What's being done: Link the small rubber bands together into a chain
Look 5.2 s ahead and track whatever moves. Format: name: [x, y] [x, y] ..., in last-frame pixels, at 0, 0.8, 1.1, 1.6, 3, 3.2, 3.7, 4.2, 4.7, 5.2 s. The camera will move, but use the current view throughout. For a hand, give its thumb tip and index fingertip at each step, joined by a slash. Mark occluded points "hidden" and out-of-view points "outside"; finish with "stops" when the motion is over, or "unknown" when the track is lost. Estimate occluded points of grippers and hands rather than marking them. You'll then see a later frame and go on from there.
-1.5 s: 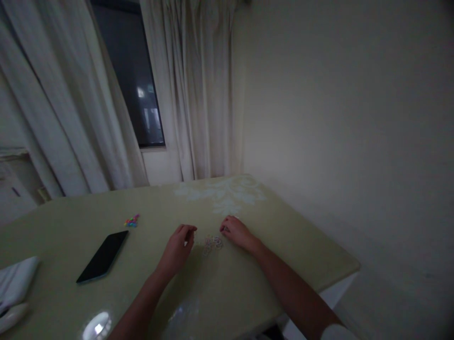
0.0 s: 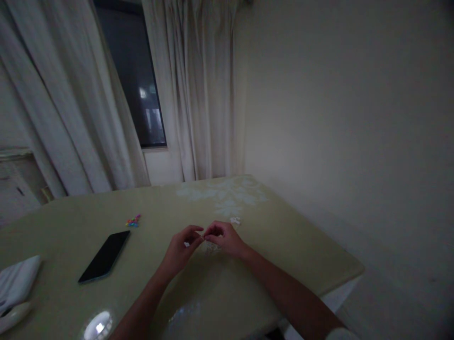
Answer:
bunch of yellow rubber bands: [203, 236] [201, 233] [200, 233] [200, 233] [197, 229] [198, 232] [201, 233] [199, 233] [203, 237] [205, 239]
left hand: [203, 237]/[203, 234] [200, 234]/[202, 233] [198, 234]/[201, 234] [200, 234]/[200, 234] [196, 230]/[197, 230] [196, 232]/[198, 232] [200, 235]/[201, 235] [199, 233]/[200, 232] [202, 237]/[204, 236] [205, 239]/[206, 239]
right hand: [204, 237]/[206, 236] [212, 237]/[211, 238] [213, 237]/[212, 238] [215, 238]/[214, 239] [201, 250]/[200, 249] [203, 239]/[203, 242] [205, 235]/[206, 236] [213, 252]/[212, 251] [211, 233]/[211, 235] [206, 238]/[208, 239]

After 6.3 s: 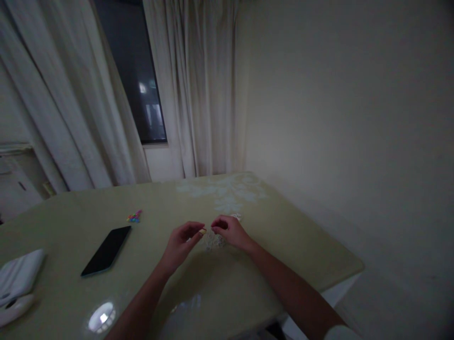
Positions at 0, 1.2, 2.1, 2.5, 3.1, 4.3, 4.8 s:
bunch of yellow rubber bands: [203, 230] [180, 241] hidden hidden hidden hidden hidden
left hand: [203, 231]/[204, 230] [176, 239]/[181, 245] [206, 248]/[208, 253] [205, 248]/[207, 251] [203, 243]/[206, 246] [198, 227]/[196, 230] [203, 232]/[205, 234]
right hand: [212, 228]/[211, 227] [214, 227]/[212, 228] [217, 238]/[216, 236] [215, 245]/[214, 244] [213, 227]/[214, 229] [221, 245]/[220, 243] [214, 232]/[216, 231]

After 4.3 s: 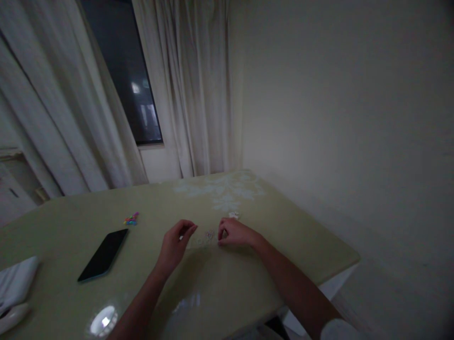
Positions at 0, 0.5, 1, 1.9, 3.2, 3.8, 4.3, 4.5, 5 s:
bunch of pale pink rubber bands: [196, 228] [203, 233] [205, 233] [204, 234] [202, 231] [204, 232] [202, 232] [199, 229] [197, 228]
left hand: [196, 226]/[195, 229] [202, 231]/[204, 234] [205, 234]/[207, 234] [203, 235]/[208, 234] [201, 232]/[204, 230] [202, 234]/[205, 232] [201, 233]/[204, 231] [200, 230]/[200, 230] [196, 229]/[200, 226]
right hand: [220, 244]/[219, 242] [213, 231]/[215, 230] [207, 235]/[209, 233] [221, 243]/[221, 241] [211, 238]/[211, 238] [202, 231]/[206, 235] [203, 230]/[206, 234] [212, 217]/[211, 221] [222, 235]/[218, 234]

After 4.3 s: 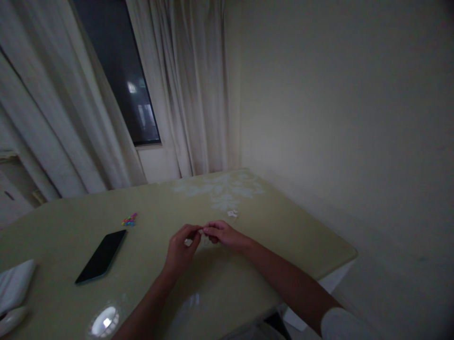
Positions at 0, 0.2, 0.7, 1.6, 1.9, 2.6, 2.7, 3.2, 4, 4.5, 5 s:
bunch of blue and purple rubber bands: hidden hidden hidden hidden hidden [201, 229] [203, 230] [183, 221] [200, 230] stops
left hand: [200, 232]/[203, 230] [198, 229]/[199, 229] [195, 228]/[198, 225] [181, 241]/[190, 241] [180, 241]/[192, 239] [198, 235]/[202, 228] [199, 235]/[203, 232] [183, 222]/[180, 221] [200, 233]/[202, 229] [194, 227]/[189, 229] [196, 230]/[197, 230]
right hand: [202, 229]/[205, 233] [210, 216]/[210, 220] [221, 234]/[217, 233] [215, 232]/[212, 233] [207, 242]/[204, 241] [202, 230]/[203, 233] [201, 230]/[201, 234] [204, 250]/[204, 248] [200, 231]/[203, 233] [211, 230]/[210, 228] [207, 230]/[208, 231]

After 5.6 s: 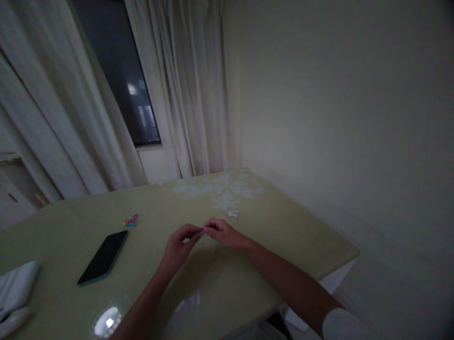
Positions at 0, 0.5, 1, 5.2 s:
bunch of blue and purple rubber bands: [201, 231] [197, 232] [198, 235] [188, 258]
left hand: [201, 233]/[202, 232] [199, 231]/[196, 231] [199, 233]/[197, 234] [186, 260]/[190, 256]
right hand: [202, 230]/[204, 233] [223, 246]/[221, 244] [214, 238]/[215, 237] [228, 222]/[225, 225]

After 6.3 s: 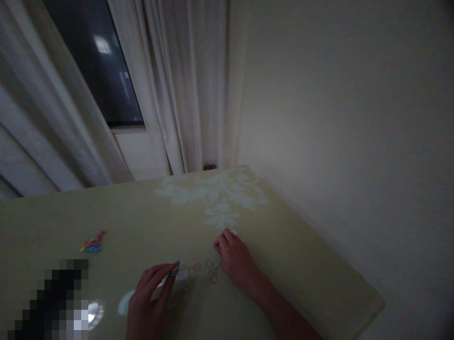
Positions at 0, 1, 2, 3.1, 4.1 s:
bunch of blue and purple rubber bands: [175, 271] [182, 287] [164, 272] [187, 285] [184, 284]
left hand: [173, 276]/[176, 267] [177, 286]/[184, 281] [164, 272]/[166, 265] [186, 286]/[190, 277] [181, 285]/[185, 279]
right hand: [219, 247]/[216, 250] [194, 275]/[195, 276] [197, 278]/[197, 276] [193, 281]/[192, 284] [213, 272]/[212, 273]

